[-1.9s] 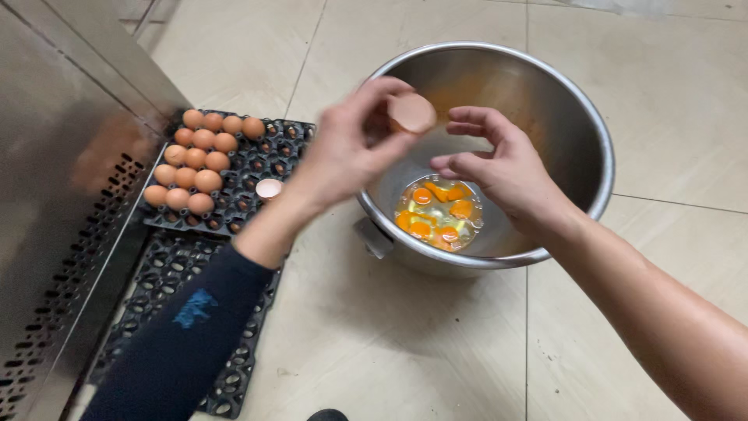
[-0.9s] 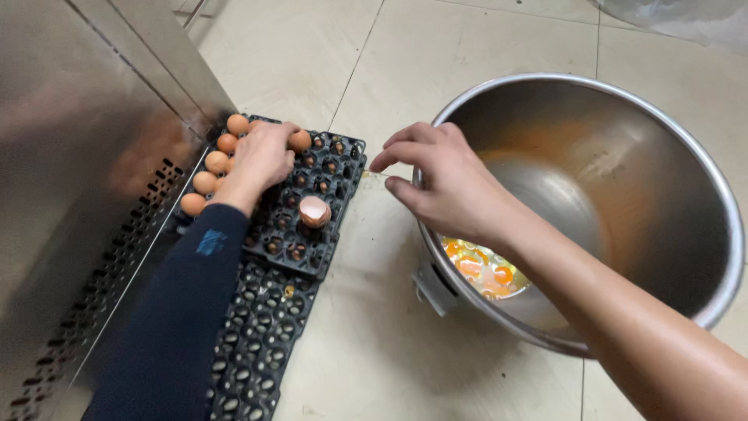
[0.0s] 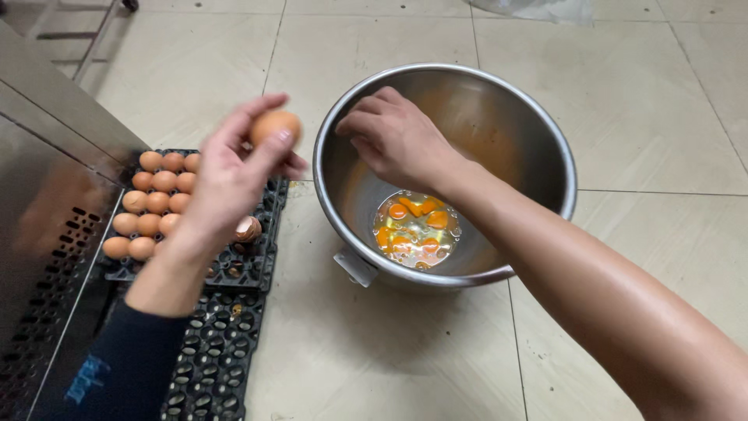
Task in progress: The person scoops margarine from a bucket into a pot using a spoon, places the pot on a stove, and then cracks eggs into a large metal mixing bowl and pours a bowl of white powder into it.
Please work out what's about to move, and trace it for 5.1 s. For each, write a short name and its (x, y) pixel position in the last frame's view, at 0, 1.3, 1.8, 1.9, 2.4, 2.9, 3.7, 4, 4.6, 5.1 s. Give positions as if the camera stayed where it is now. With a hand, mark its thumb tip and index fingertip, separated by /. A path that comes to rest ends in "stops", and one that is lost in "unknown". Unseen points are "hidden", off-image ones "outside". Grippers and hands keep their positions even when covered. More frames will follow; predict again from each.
brown egg: (276, 129) hidden (344, 224) (359, 220) (391, 206) (387, 207) (388, 209) (384, 207) (374, 208) (360, 186)
left hand: (286, 132)/(287, 101) (353, 244)/(371, 210) (369, 165)/(386, 153) (376, 154)/(401, 150) (400, 178)/(399, 153) (406, 186)/(400, 161) (411, 192)/(404, 164) (408, 192)/(403, 163) (379, 191)/(387, 173) (370, 184)/(391, 141)
right hand: (360, 144)/(344, 130) (378, 237)/(363, 236) (388, 188)/(372, 143) (393, 178)/(376, 140) (407, 178)/(401, 151) (410, 182)/(404, 159) (410, 194)/(410, 165) (409, 192)/(411, 163) (419, 191)/(405, 164) (435, 178)/(410, 152)

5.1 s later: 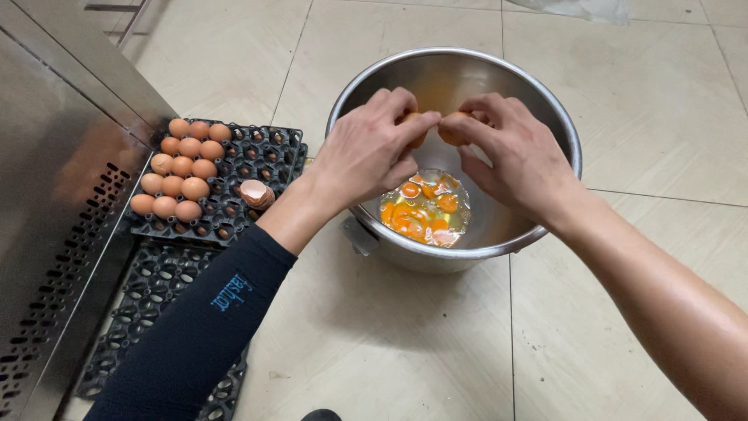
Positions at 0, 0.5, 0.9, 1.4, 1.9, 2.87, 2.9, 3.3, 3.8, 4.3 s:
brown egg: (435, 127) (430, 153) (414, 135) (252, 160) (253, 181) (237, 119) (253, 109) outside hidden hidden
stack of empty eggshells: (257, 194) (257, 194) (257, 194) (257, 194) (245, 182) (240, 98) (257, 80) hidden hidden hidden
left hand: (407, 158)/(430, 118) (409, 162)/(406, 127) (414, 154)/(407, 115) (264, 168)/(250, 143) (266, 196)/(238, 166) (273, 146)/(224, 101) (286, 137)/(236, 88) outside unknown
right hand: (467, 156)/(448, 129) (467, 167)/(457, 141) (446, 152)/(421, 122) (383, 148)/(366, 134) (373, 148)/(362, 141) (456, 107)/(441, 105) (473, 97)/(458, 96) outside unknown

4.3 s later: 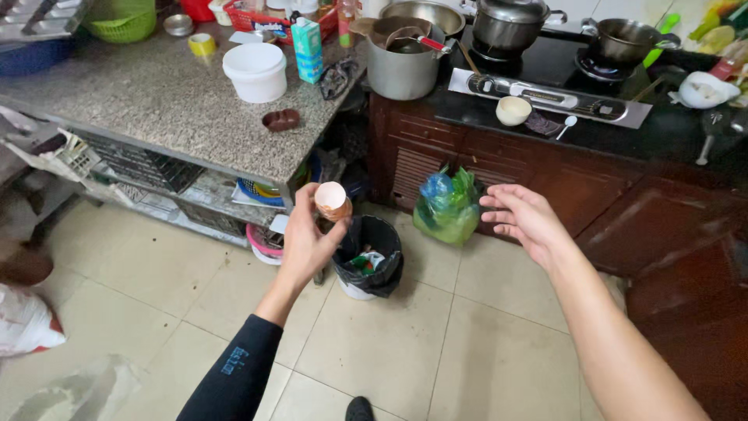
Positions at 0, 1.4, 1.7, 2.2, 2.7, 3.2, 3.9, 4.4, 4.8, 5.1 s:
stack of empty eggshells: (334, 203) (421, 88) (421, 88) hidden hidden hidden hidden hidden hidden hidden
gray patterned cloth: (338, 78) (382, 82) (400, 82) (541, 75) outside outside outside (702, 153) hidden hidden
black stove knob: (608, 110) (608, 110) (608, 110) (608, 110) (608, 110) (725, 175) (658, 171) hidden hidden hidden
left hand: (346, 221)/(321, 188) (372, 110)/(378, 94) (403, 82)/(396, 90) (552, 59)/(553, 31) (734, 89)/(728, 104) outside/(745, 171) (715, 148)/(695, 142) (639, 106)/(627, 89) (501, 112)/(502, 80) (334, 154)/(326, 138)
right hand: (499, 190)/(489, 189) (469, 78)/(465, 81) (483, 78)/(480, 82) (539, 97)/(524, 97) (740, 128)/(706, 122) outside (728, 189)/(727, 198) (625, 147)/(622, 145) (485, 49)/(458, 81) (384, 54)/(369, 77)

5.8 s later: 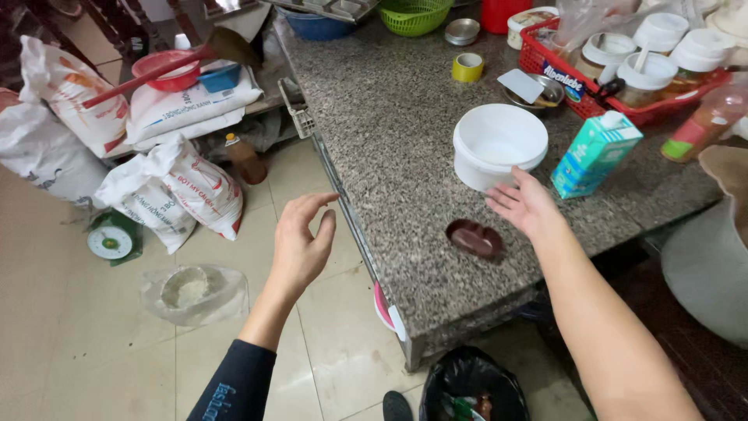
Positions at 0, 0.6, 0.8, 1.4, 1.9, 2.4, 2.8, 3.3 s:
white plastic bowl: (499, 146) (473, 147) (379, 151) outside outside outside outside outside
left hand: (331, 213)/(335, 195) (308, 193)/(312, 180) (254, 222)/(254, 207) outside outside outside outside outside
right hand: (515, 169)/(511, 176) (494, 166)/(498, 166) (420, 167)/(423, 157) (53, 385)/(55, 379) outside outside outside outside

